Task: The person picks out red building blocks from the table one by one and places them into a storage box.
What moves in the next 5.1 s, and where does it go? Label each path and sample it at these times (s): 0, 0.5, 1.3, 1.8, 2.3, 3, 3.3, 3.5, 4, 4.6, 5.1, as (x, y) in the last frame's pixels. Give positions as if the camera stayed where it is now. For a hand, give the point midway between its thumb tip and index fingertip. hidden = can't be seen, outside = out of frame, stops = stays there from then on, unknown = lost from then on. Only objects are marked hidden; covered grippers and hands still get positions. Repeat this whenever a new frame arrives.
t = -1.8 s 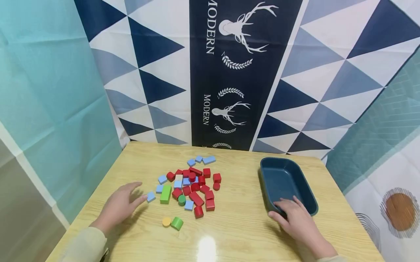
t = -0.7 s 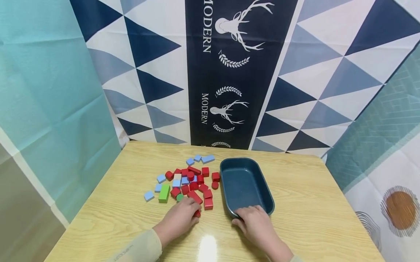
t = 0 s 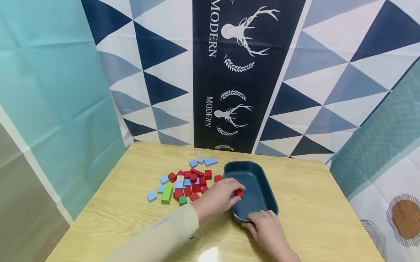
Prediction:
red cylinder block: (240, 193) (243, 202) (236, 204) stops
left hand: (250, 195) (252, 204) (205, 175) (231, 171) (254, 192) (252, 191) (252, 193) (253, 195) (252, 187) (178, 173) (182, 177)

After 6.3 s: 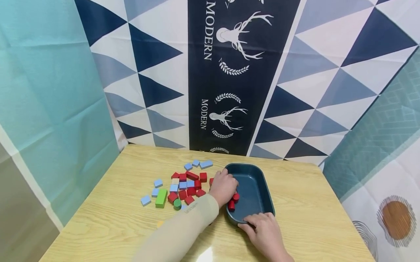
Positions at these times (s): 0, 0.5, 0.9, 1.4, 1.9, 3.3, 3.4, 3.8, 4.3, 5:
red cube block: (182, 177) (182, 177) (182, 177) (184, 177) (185, 177) (237, 181) (236, 181) (236, 183) (235, 186) (235, 187)
left hand: (244, 189) (242, 192) (243, 185) (194, 178) (192, 182) (242, 181) stops

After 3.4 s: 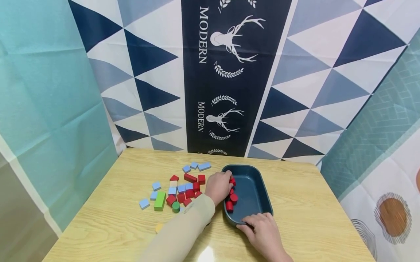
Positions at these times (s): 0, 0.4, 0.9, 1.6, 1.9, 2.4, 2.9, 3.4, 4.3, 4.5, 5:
red cube block: (211, 184) (211, 184) (211, 184) (211, 184) (211, 184) (211, 184) (217, 189) (213, 171) (233, 189) (234, 191) (240, 195)
left hand: (239, 183) (238, 186) (238, 186) (237, 184) (227, 172) (218, 184) (225, 193) (223, 174) (238, 182) (238, 184) (239, 186)

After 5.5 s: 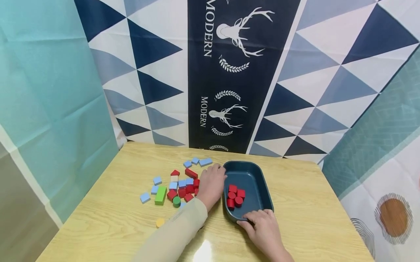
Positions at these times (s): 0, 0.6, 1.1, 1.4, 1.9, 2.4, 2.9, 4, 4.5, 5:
red cube block: (172, 194) (172, 197) (172, 198) (180, 187) (238, 202) (236, 202) (236, 202) (232, 203) stops
long red rectangular block: (189, 197) (189, 197) (189, 197) (189, 197) (189, 197) (189, 197) (189, 197) (193, 203) (193, 206) (201, 196)
left hand: (232, 175) (187, 194) (179, 198) (190, 188) (248, 202) (246, 205) (243, 203) (200, 206) (198, 203) (206, 196)

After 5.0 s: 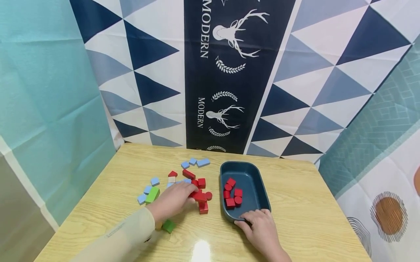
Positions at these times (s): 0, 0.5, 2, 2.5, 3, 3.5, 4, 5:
long red rectangular block: (198, 196) (228, 168) (232, 177) stops
red cube block: (203, 208) (203, 208) (203, 208) (203, 208) (203, 208) (203, 208) (203, 208) (235, 188)
left hand: (204, 197) (233, 169) (235, 170) (235, 184) (236, 207) (227, 207) (208, 208) (240, 191)

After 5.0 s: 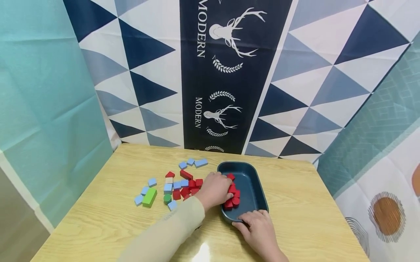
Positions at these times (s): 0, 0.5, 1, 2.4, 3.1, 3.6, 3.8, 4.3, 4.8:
red cube block: (191, 199) (191, 199) (191, 199) hidden (187, 200) (227, 205) (229, 208) (228, 210) (232, 217)
left hand: (238, 191) (240, 190) (239, 193) (215, 190) (201, 200) (238, 204) (239, 206) (239, 207) (238, 213)

